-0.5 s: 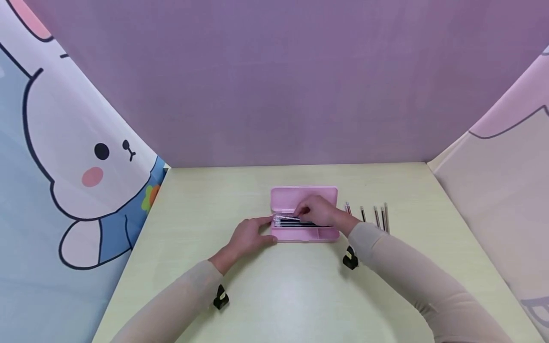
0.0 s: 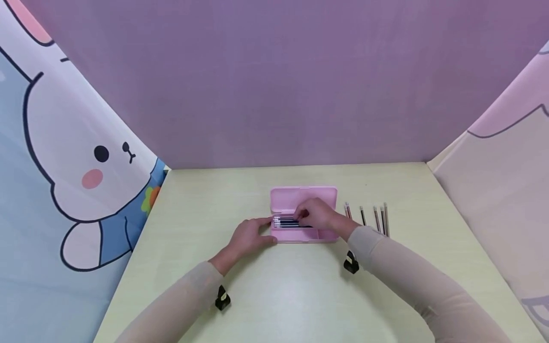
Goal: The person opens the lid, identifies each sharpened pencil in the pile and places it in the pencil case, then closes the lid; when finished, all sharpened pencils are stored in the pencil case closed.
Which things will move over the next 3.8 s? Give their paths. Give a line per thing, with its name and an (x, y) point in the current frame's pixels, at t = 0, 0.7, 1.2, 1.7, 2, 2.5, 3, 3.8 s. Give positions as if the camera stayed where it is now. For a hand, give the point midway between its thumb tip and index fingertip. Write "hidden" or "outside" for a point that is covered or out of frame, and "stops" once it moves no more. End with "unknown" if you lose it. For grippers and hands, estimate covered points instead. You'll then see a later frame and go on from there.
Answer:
left hand: (273, 228) (263, 213) (262, 207) (264, 205) (266, 207) (268, 211) (268, 219) (269, 225)
right hand: (296, 222) (332, 202) (337, 203) (337, 201) (333, 203) (333, 209) (333, 217) (329, 223)

